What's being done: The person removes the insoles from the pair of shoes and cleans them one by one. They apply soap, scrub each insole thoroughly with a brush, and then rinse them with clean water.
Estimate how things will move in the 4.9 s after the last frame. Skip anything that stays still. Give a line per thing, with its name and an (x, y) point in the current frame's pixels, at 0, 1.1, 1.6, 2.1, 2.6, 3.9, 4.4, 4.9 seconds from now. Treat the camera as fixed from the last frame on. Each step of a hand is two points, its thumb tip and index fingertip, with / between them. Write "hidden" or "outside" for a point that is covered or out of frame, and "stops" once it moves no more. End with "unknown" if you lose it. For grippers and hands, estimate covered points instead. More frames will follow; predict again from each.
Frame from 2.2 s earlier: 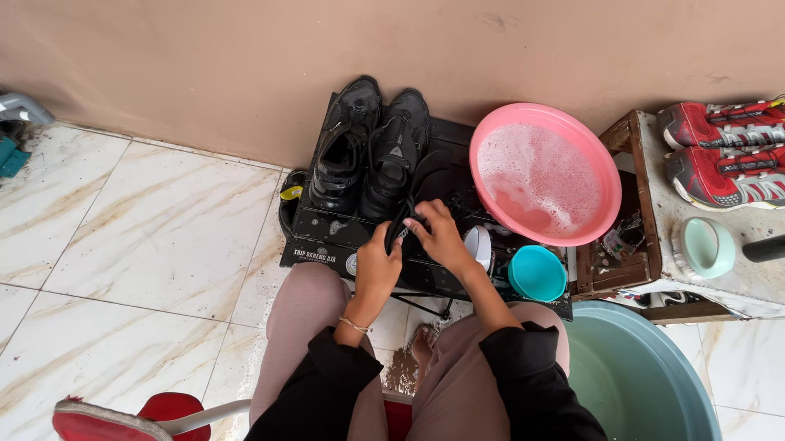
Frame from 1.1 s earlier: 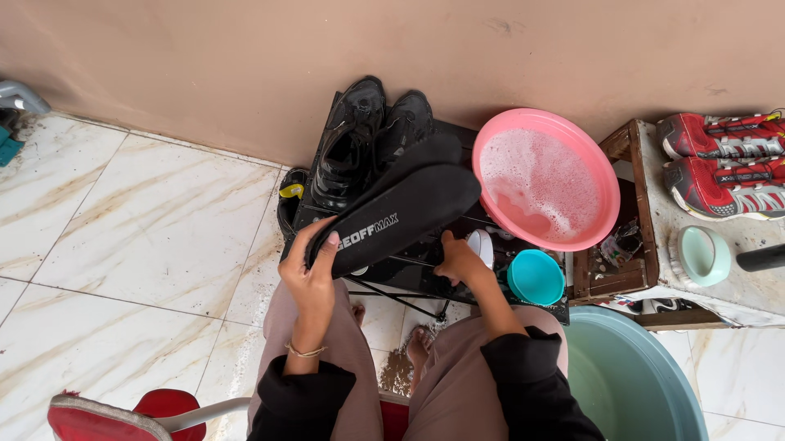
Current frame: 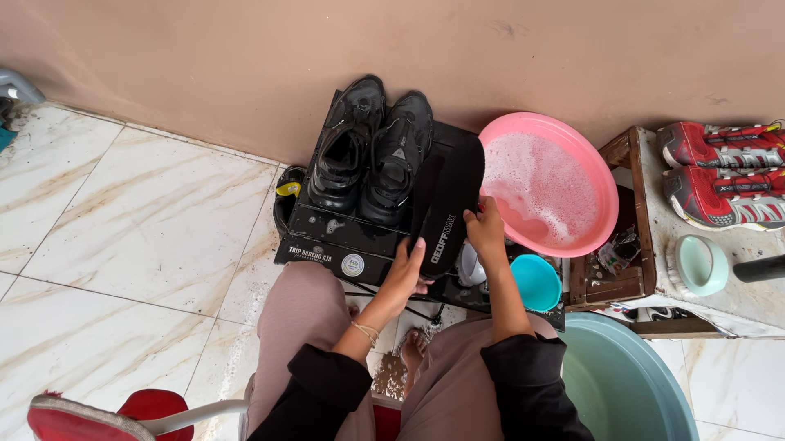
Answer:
black Geoff Max insole: (451, 211) (450, 211) (420, 232) (419, 249) (445, 237) (446, 248) stops
black Geoff Max insole: (429, 190) (457, 138) (454, 168) stops
white and grey scrub brush: (471, 263) hidden (472, 251) (545, 199) (526, 189) (407, 250) (418, 238) (420, 256)
left hand: (422, 238)/(410, 242) (431, 214)/(415, 228) (378, 240)/(386, 229) (388, 233)/(396, 226) (407, 236)/(392, 225) (376, 273)/(374, 273) (380, 274)/(377, 277) (382, 273)/(380, 276)
right hand: (467, 210)/(473, 200) (456, 226)/(470, 207) (467, 247)/(478, 239) (531, 189)/(543, 188) (514, 187)/(526, 184) (393, 258)/(407, 252) (407, 237)/(415, 242) (415, 243)/(419, 245)

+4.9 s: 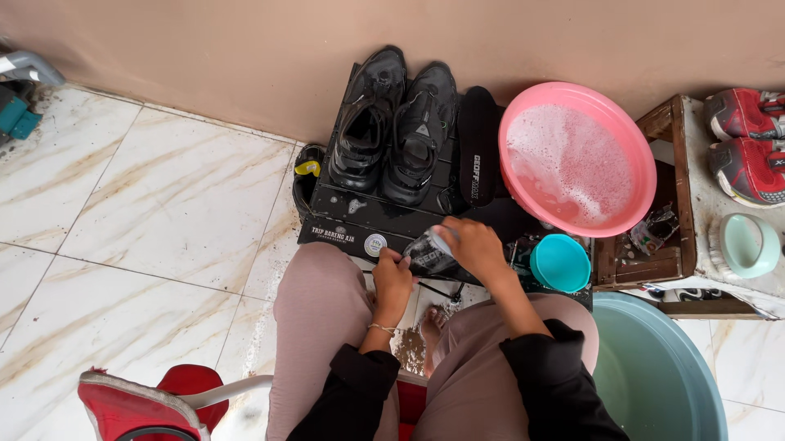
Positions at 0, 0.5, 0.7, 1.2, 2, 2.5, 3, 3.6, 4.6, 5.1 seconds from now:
white and grey scrub brush: (444, 241) (441, 230) (446, 229) (438, 233) (427, 250) (492, 228) (431, 229) (457, 217) (470, 217) (428, 242)
left hand: (403, 257)/(401, 260) (394, 244)/(395, 245) stops
right hand: (438, 227)/(441, 228) (417, 237)/(420, 239) (424, 236)/(428, 236) (420, 255)/(414, 255) (414, 266)/(408, 264) (454, 239)/(466, 235) (418, 245)/(413, 244) (428, 231)/(431, 228) (440, 217)/(443, 219) (424, 260)/(421, 267)

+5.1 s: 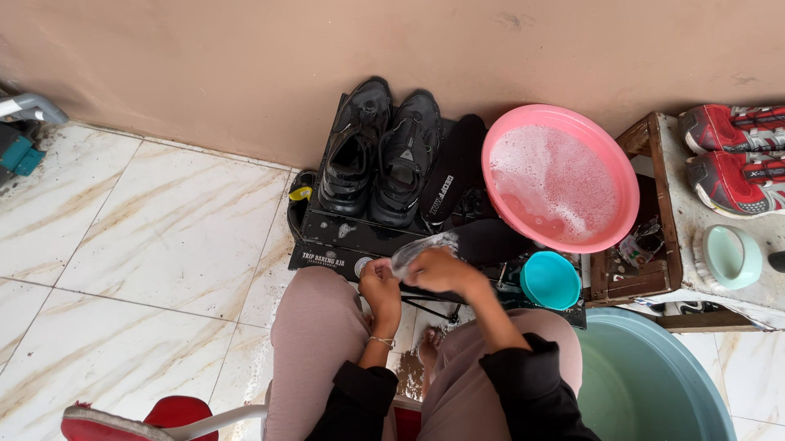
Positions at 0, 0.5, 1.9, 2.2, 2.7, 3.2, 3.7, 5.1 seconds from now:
black Geoff Max insole: (460, 246) (461, 247) (458, 252) (458, 252) (448, 256) (460, 250) (454, 256) (446, 250)
white and grey scrub brush: (417, 265) (442, 253) (412, 268) (404, 269) (441, 244) (412, 261) (446, 247) (452, 254)
right hand: (413, 282)/(411, 289) (427, 265)/(424, 260) (403, 269)/(394, 268) (395, 276)/(389, 273) (433, 248)/(435, 242) (401, 271)/(396, 269) (441, 246)/(437, 243) (442, 251)/(447, 247)

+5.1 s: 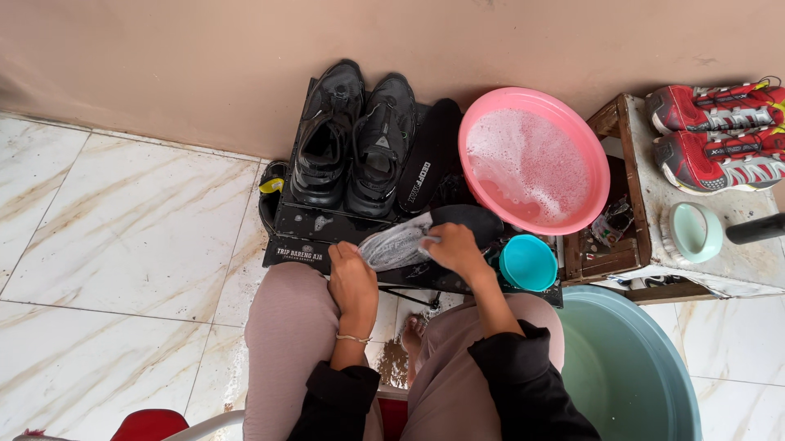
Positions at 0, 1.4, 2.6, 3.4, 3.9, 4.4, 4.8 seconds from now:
black Geoff Max insole: (426, 239) (412, 246) (409, 251) (407, 248) (414, 247) (416, 244) (416, 237)
white and grey scrub brush: (432, 243) (414, 256) (437, 222) (420, 256) (448, 223) (536, 174) (532, 166)
left hand: (354, 253)/(354, 255) (376, 264)/(372, 259) (373, 266)/(375, 257) (367, 260)/(362, 254) (374, 250)/(373, 245) (387, 227)/(387, 229) (383, 232)/(381, 220)
right hand: (422, 240)/(426, 235) (402, 265)/(403, 261) (420, 234)/(422, 224) (409, 267)/(409, 264) (443, 226)/(444, 220) (534, 166)/(540, 159) (525, 156)/(529, 155)

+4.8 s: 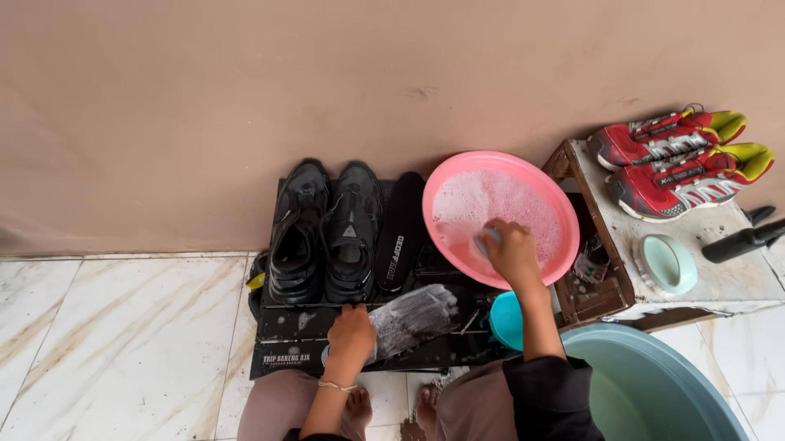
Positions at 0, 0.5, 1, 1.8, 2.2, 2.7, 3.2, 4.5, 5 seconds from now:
black Geoff Max insole: (399, 323) (385, 352) (388, 350) (383, 348) (386, 332) (406, 322) (402, 325) (402, 321) (403, 318)
white and grey scrub brush: (489, 241) (445, 289) (388, 323) (420, 290) (410, 320) (391, 348) (422, 330) (381, 319) (352, 353)
left hand: (365, 326)/(362, 312) (351, 369)/(355, 372) (353, 363)/(360, 365) (353, 361)/(351, 356) (353, 347)/(352, 334) (369, 339)/(369, 328) (343, 363)/(328, 351) (339, 359)/(340, 355) (336, 359)/(340, 356)
right hand: (480, 234)/(484, 232) (418, 300)/(423, 295) (381, 333)/(373, 338) (409, 295)/(417, 290) (399, 329)/(406, 322) (379, 362)/(383, 355) (416, 314)/(427, 312) (365, 334)/(366, 335) (351, 359)/(346, 360)

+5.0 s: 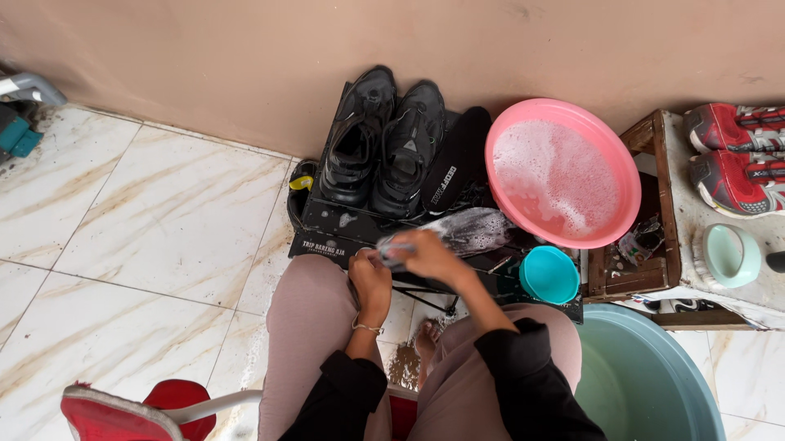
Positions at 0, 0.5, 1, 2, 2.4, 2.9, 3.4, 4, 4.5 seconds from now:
black Geoff Max insole: (445, 238) (443, 239) (445, 239) (429, 255) (442, 239) stops
white and grey scrub brush: (396, 250) (449, 221) (423, 247) (475, 217) (420, 269) (440, 251) (396, 283) (454, 245) (417, 253)
left hand: (373, 258)/(377, 257) (378, 256)/(378, 253) (416, 268)/(404, 238) (393, 257)/(394, 261) (401, 239)/(402, 241) (402, 239)/(403, 237) (402, 237)/(401, 235) (405, 241)/(404, 237) (392, 240)/(399, 235)
right hand: (394, 255)/(389, 255) (442, 221)/(444, 221) (416, 254)/(410, 254) (467, 215)/(470, 214) (412, 271)/(408, 271) (424, 257)/(425, 254) (381, 299)/(381, 299) (426, 260)/(430, 254) (405, 259)/(405, 262)

